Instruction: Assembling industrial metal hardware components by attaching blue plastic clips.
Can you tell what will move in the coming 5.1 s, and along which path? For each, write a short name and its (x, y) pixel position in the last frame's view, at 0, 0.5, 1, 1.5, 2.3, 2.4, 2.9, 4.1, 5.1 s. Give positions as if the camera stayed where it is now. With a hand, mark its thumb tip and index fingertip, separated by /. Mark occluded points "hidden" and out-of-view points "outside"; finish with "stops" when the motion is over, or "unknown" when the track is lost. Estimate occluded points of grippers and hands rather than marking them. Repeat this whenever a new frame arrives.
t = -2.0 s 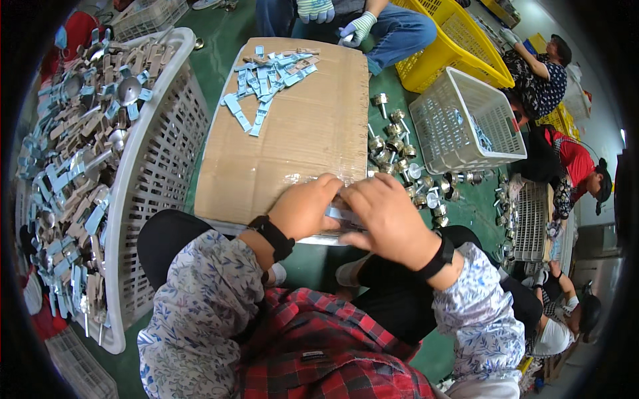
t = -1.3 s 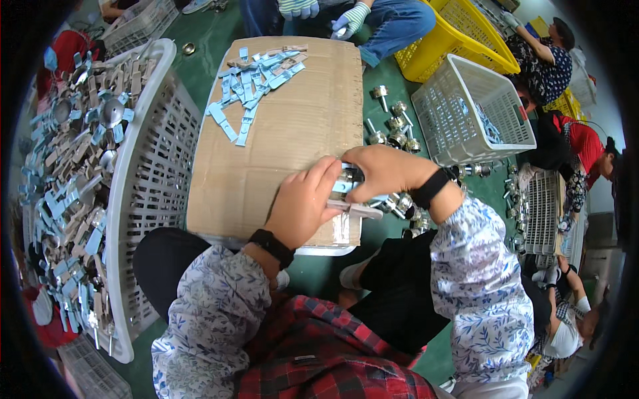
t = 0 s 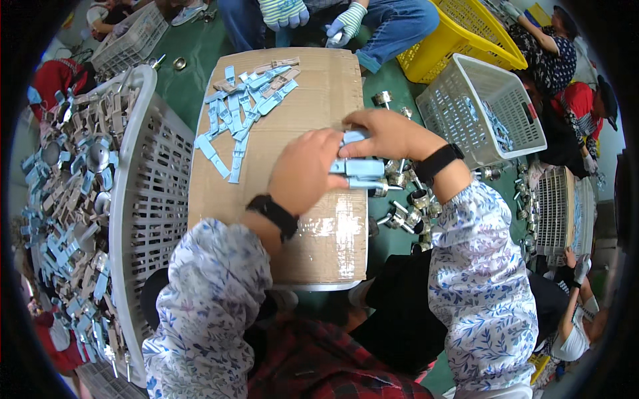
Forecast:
metal cup with stem and clips around it: (351, 155) (333, 142) (345, 118) (337, 134) (323, 221) (320, 219) (310, 232) (314, 242) (313, 243)
left hand: (338, 187)/(343, 140) (336, 156)/(340, 132) (334, 147)/(341, 100) (330, 158)/(335, 117) (315, 247)/(327, 199) (314, 234)/(321, 188) (317, 136)/(310, 141) (319, 128)/(320, 129) (325, 136)/(328, 135)
right hand: (343, 159)/(350, 134) (344, 172)/(347, 132) (339, 131)/(352, 114) (342, 152)/(350, 119) (325, 245)/(340, 209) (325, 245)/(338, 210) (319, 251)/(324, 216) (321, 258)/(325, 226) (317, 256)/(322, 225)

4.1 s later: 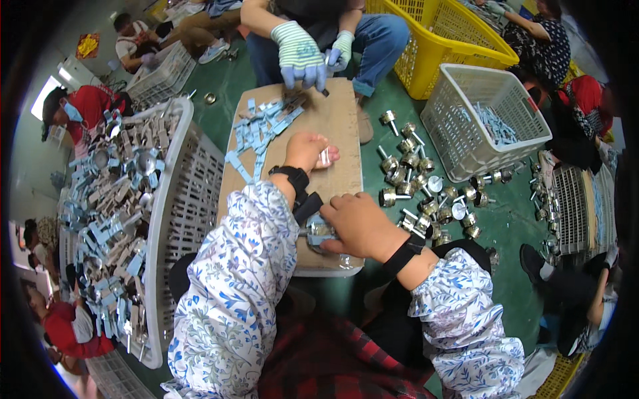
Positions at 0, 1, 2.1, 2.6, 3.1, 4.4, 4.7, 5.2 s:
metal cup with stem and clips around it: (319, 230) (321, 233) (329, 221) (335, 221) (335, 213) (405, 210) (401, 208) (404, 221)
left hand: (325, 141)/(327, 142) (330, 147)/(334, 146) (323, 246)/(326, 249) (336, 258)/(335, 255) (329, 260)/(328, 257) (334, 277)/(330, 253) (326, 282)/(324, 258) (322, 269)/(326, 232)
right hand: (326, 244)/(329, 217) (324, 244)/(329, 219) (326, 237)/(343, 204) (348, 236)/(338, 201) (349, 224)/(343, 195) (426, 228)/(412, 194) (427, 230)/(417, 188) (441, 243)/(419, 199)

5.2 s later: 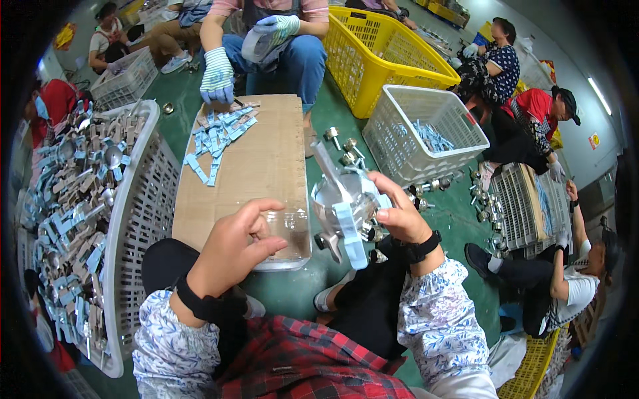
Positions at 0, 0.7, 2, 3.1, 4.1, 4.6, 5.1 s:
metal cup with stem and clips around it: (344, 200) (326, 195) (287, 200) (255, 219) (230, 218) (324, 199) (304, 240)
left hand: (277, 244)/(279, 212) (313, 226)/(315, 196) (262, 181)/(275, 156) (212, 207)/(234, 163) (198, 231)/(202, 192) (297, 269)/(303, 256) (323, 277)/(290, 197)
right hand: (378, 213)/(356, 185) (382, 235)/(356, 156) (280, 252)/(316, 164) (273, 269)/(284, 235) (308, 226)/(326, 194) (347, 219)/(345, 163) (313, 308)/(331, 184)

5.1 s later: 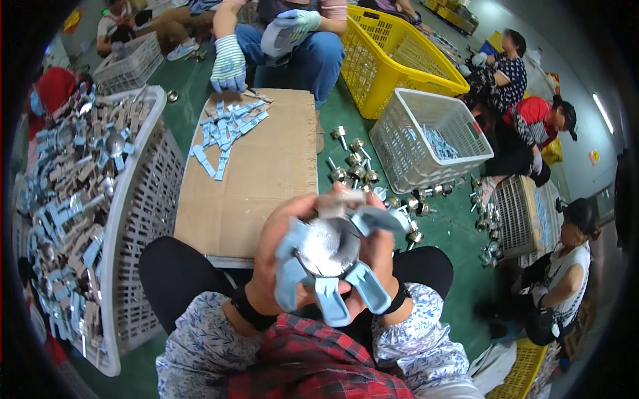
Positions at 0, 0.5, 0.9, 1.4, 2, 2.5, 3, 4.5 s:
metal cup with stem and clips around it: (329, 246) (330, 261) (334, 278) (301, 227) hidden hidden hidden hidden
left hand: (345, 283)/(315, 201) (348, 312)/(313, 216) (347, 315)/(329, 226) (317, 258)/(270, 197) (286, 293)/(290, 247) (124, 177)/(135, 148) (119, 219)/(122, 209) (251, 227)/(259, 216)
right hand: (336, 314)/(356, 190) (346, 337)/(351, 211) (349, 287)/(363, 210) (358, 254)/(355, 188) (246, 290)/(247, 242) (270, 263)/(273, 243) (317, 230)/(312, 211) (322, 152)/(320, 165)

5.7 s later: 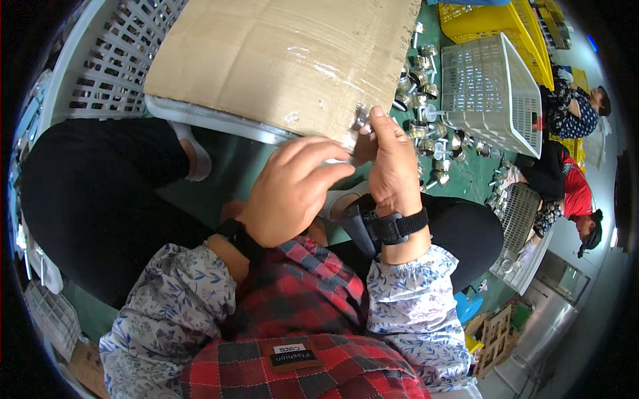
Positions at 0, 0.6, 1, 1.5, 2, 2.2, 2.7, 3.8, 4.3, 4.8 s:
pile of blue plastic clips: outside outside outside outside outside outside outside outside (284, 0) (284, 0)
strip of clear tape: (357, 130) (356, 136) (359, 135) (359, 130) (360, 124) (360, 115) hidden hidden hidden hidden
left hand: (317, 182)/(345, 166) (333, 161)/(344, 149) (331, 167)/(338, 150) (319, 184)/(347, 163) (323, 188)/(359, 161) (332, 196)/(353, 163) (337, 215)/(350, 188) (332, 215)/(342, 182) (331, 210)/(340, 185) (331, 218)/(344, 186)
right hand: (375, 107)/(365, 131) (357, 111)/(365, 123) (342, 117)/(375, 117) (334, 115)/(366, 116) (343, 116)/(367, 118) (393, 100)/(400, 102) outside outside outside outside

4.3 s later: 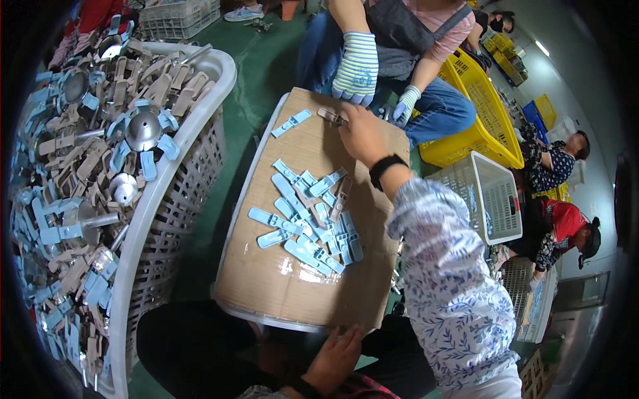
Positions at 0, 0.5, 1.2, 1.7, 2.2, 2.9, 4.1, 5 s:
beige plastic clip: (332, 117) (284, 131) (422, 306) (389, 307) (375, 302) (369, 303) (370, 301) (383, 302)
blue plastic clip: (352, 236) (352, 236) (352, 236) (352, 236) (352, 236) (352, 236) (352, 236) (365, 226)
right hand: (341, 129)/(342, 112) (297, 133)/(291, 127) (428, 299)/(408, 289) (394, 317)/(395, 297) (379, 313)/(378, 301) (374, 311)/(372, 300) (371, 308)/(372, 296) (367, 220)/(374, 215)

